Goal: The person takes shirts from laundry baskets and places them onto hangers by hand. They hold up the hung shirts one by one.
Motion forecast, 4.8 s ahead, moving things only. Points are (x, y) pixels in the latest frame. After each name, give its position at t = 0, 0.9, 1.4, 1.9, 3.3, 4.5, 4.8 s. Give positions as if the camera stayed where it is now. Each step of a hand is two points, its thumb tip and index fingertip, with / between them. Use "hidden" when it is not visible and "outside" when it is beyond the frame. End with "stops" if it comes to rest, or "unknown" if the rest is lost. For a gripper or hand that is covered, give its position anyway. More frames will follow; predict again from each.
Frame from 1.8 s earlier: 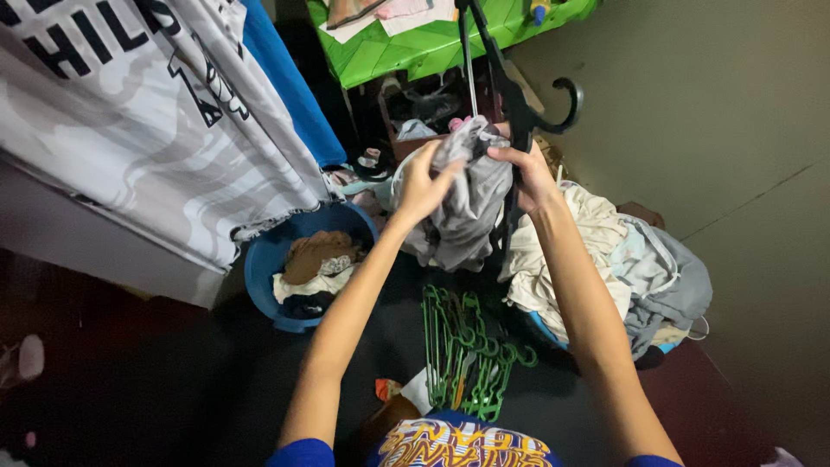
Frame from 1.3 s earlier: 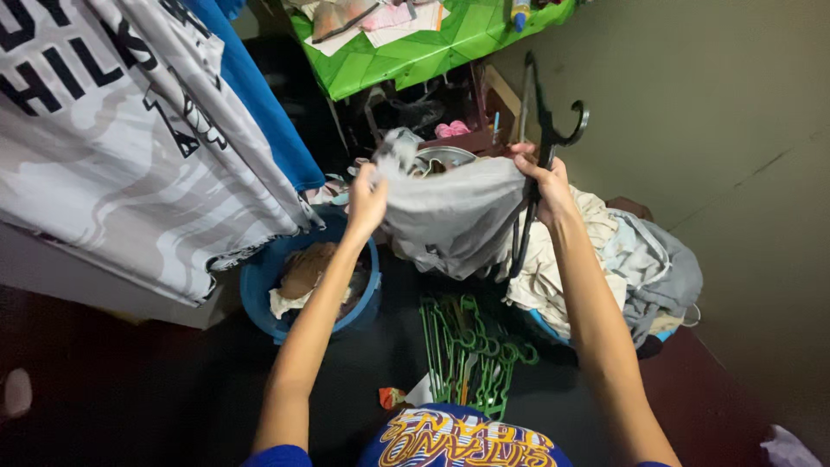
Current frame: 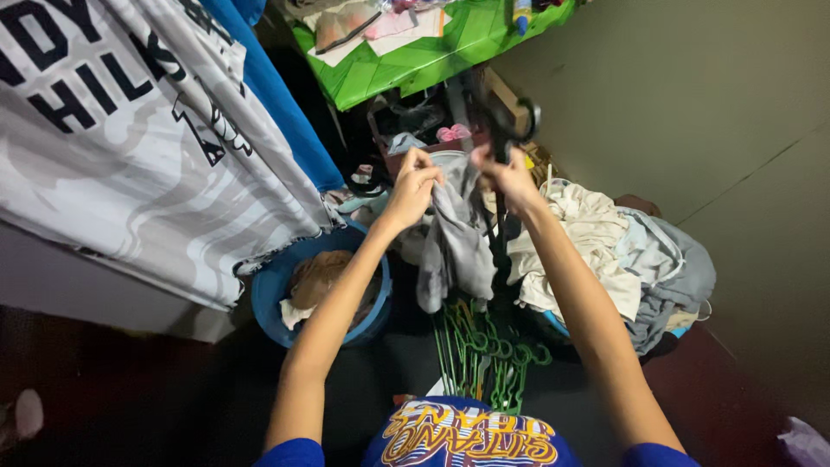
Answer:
gray T-shirt with dark printed band: (454, 233) (451, 193) (462, 184) (453, 212) (443, 221) (435, 209) (434, 208)
black plastic hanger: (498, 140) (603, 117) (637, 108) (560, 155) (489, 165) (454, 133) (444, 122)
left hand: (434, 183)/(442, 182) (434, 154)/(424, 126) (405, 138)/(436, 124) (404, 173)/(417, 170) (438, 170)/(440, 153) (388, 145)/(376, 146) (381, 148)/(377, 144)
right hand: (474, 163)/(477, 160) (574, 116)/(576, 120) (604, 106)/(605, 110) (539, 150)/(543, 153) (483, 170)/(486, 174) (539, 164)/(533, 150) (530, 155)/(527, 140)

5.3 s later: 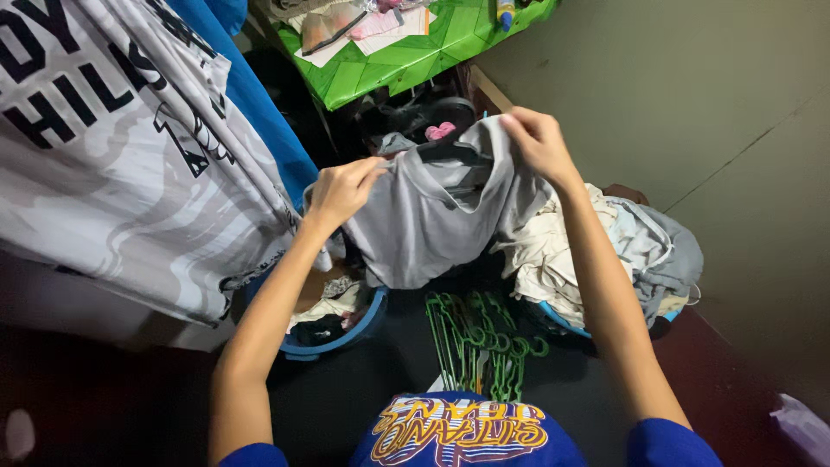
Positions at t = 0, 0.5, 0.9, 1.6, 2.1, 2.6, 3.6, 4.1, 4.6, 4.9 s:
gray T-shirt with dark printed band: (421, 221) (427, 223) (430, 233) (302, 151) (127, 58) (98, 36) (194, 242) stops
black plastic hanger: (441, 150) (460, 139) (441, 146) outside outside outside hidden hidden hidden hidden
left hand: (379, 168)/(379, 158) (349, 163)/(349, 164) (378, 169)/(373, 160) (120, 32)/(67, 18) outside outside (306, 40)/(287, 1) (471, 256)/(472, 238) (461, 313)/(468, 301) (454, 297)/(471, 283)
right hand: (504, 122)/(508, 133) (527, 149)/(528, 174) (517, 144)/(523, 166) (370, 11)/outside outside outside (337, 28)/outside (495, 249)/(491, 234) (503, 325)/(509, 315) (507, 317)/(509, 297)

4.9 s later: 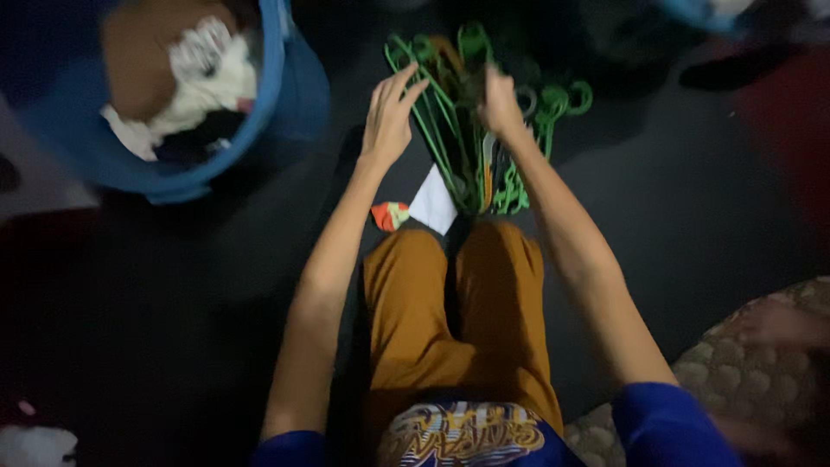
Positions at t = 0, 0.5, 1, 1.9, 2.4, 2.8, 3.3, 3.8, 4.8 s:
green plastic hanger: (447, 110) (444, 121) (428, 48) outside outside (259, 14) outside outside outside
brown garment with white trim: outside outside outside outside (169, 172) (215, 178) stops
peach bra: hidden hidden hidden hidden (203, 76) (203, 76) outside (134, 84) (118, 355)
left hand: (399, 109)/(423, 81) (429, 98)/(427, 84) (299, 30)/outside outside (126, 129)/(95, 96) (213, 147)/(199, 115) outside (251, 5)/outside outside
right hand: (482, 98)/(486, 65) (464, 72)/(472, 42) (474, 36)/(504, 35) outside/(577, 28) (299, 4)/(325, 36) (309, 12)/(336, 27) outside/(558, 6) outside/(423, 18) outside/(499, 2)

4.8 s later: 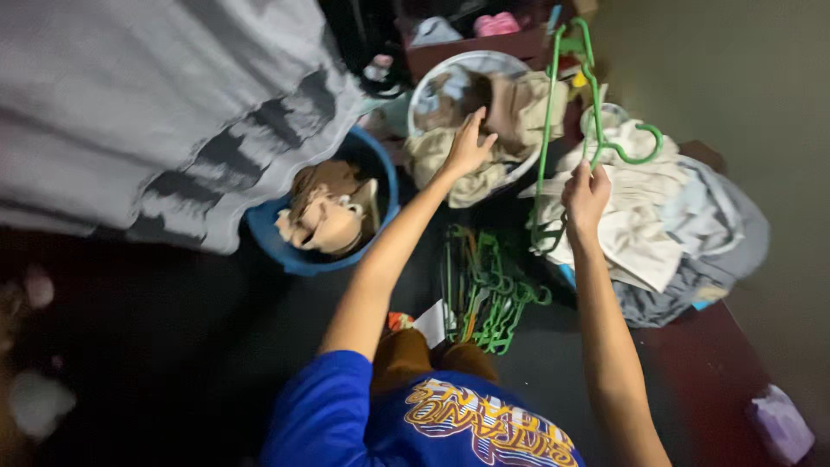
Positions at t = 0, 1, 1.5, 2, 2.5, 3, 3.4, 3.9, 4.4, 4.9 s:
green plastic hanger: (580, 136) (419, 165) (442, 162) (585, 163) (583, 141) (555, 135) (546, 116) (525, 133) (729, 215) (765, 251)
taupe undergarment: (502, 106) (318, 200) (328, 220) stops
khaki garment: (506, 145) (506, 145) (506, 145) (505, 140) (555, 156) (532, 186) (435, 174) (409, 202) stops
left hand: (492, 135)/(482, 104) (285, 172)/(278, 173) (371, 202)/(367, 180) (497, 191)/(496, 178) (510, 154)/(519, 131) (504, 199)/(501, 137) (421, 162)/(413, 145) (446, 194)/(422, 160) (599, 259)/(631, 218) (622, 189)/(633, 176)
right hand: (582, 159)/(574, 177) (437, 175)/(438, 188) (457, 176)/(458, 192) (590, 183)/(581, 198) (555, 152)/(557, 159) (540, 174)/(528, 155) (547, 127)/(522, 141) (529, 151)/(513, 164) (721, 226)/(693, 232) (744, 258)/(726, 263)

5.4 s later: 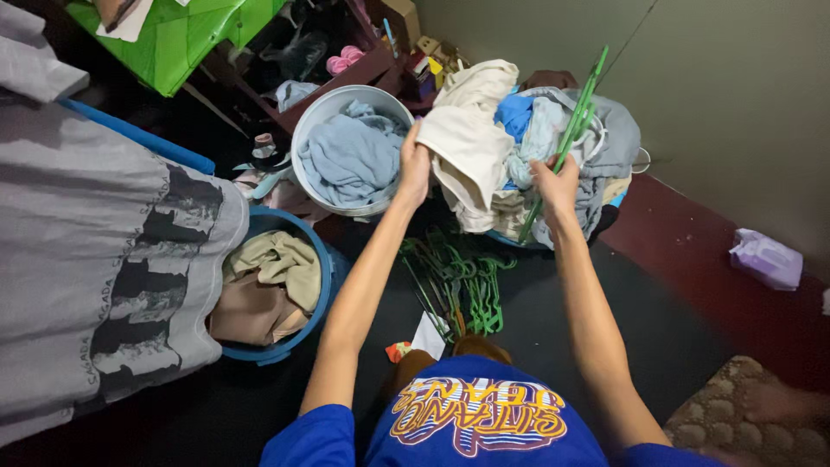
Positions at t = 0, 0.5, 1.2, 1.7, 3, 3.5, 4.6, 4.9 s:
green plastic hanger: (571, 136) (546, 132) (541, 134) (521, 142) (604, 148) (377, 147) (349, 167) (341, 174)
large cream garment: (467, 140) (422, 128) (356, 140) (317, 147) (336, 160) stops
small pale blue garment: (537, 140) (517, 147) (505, 159) (498, 165) (516, 143) (305, 217) (258, 261) (259, 257)
left hand: (426, 133)/(432, 119) (352, 113)/(362, 98) (235, 105)/(235, 85) (191, 108)/(177, 86) (495, 163)/(496, 158) (273, 196)/(277, 190) (301, 249)/(293, 239) (274, 255)/(257, 244)
right hand: (533, 162)/(548, 163) (505, 171)/(523, 163) (508, 168)/(521, 161) (467, 171)/(501, 169) (595, 170)/(580, 173) (382, 169)/(377, 180) (360, 186)/(358, 199) (353, 191)/(351, 202)

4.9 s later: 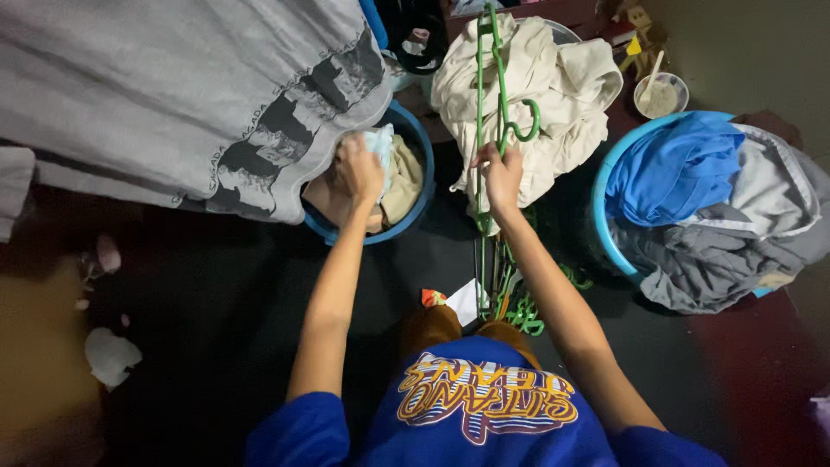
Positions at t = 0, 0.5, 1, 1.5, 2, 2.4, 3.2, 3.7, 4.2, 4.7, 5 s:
green plastic hanger: (494, 119) (702, 168) (753, 234) (705, 210) (701, 156) (739, 172) (735, 161) (750, 161) (741, 141) (698, 138) (737, 156)
bright blue shirt: (674, 169) (674, 169) (650, 171) (683, 118) (566, 164) (589, 164) (630, 188) (616, 177) (593, 174) (569, 183) (555, 165)
left hand: (377, 153)/(368, 134) (606, 171)/(618, 142) (641, 166)/(646, 158) (686, 68)/(720, 78) (578, 143)/(576, 97) (606, 119)/(622, 110) (609, 211)/(605, 169) (585, 120)/(591, 101) (526, 120)/(572, 69) (515, 141)/(537, 138) (525, 100)/(549, 83)
right hand: (495, 143)/(484, 153) (677, 178)/(661, 180) (721, 248)/(702, 246) (688, 182)/(672, 172) (659, 150)/(664, 153) (665, 181)/(693, 159) (715, 156)/(695, 151) (728, 157)/(701, 157) (706, 146)/(691, 149) (676, 151)/(672, 161) (748, 175)/(748, 171)

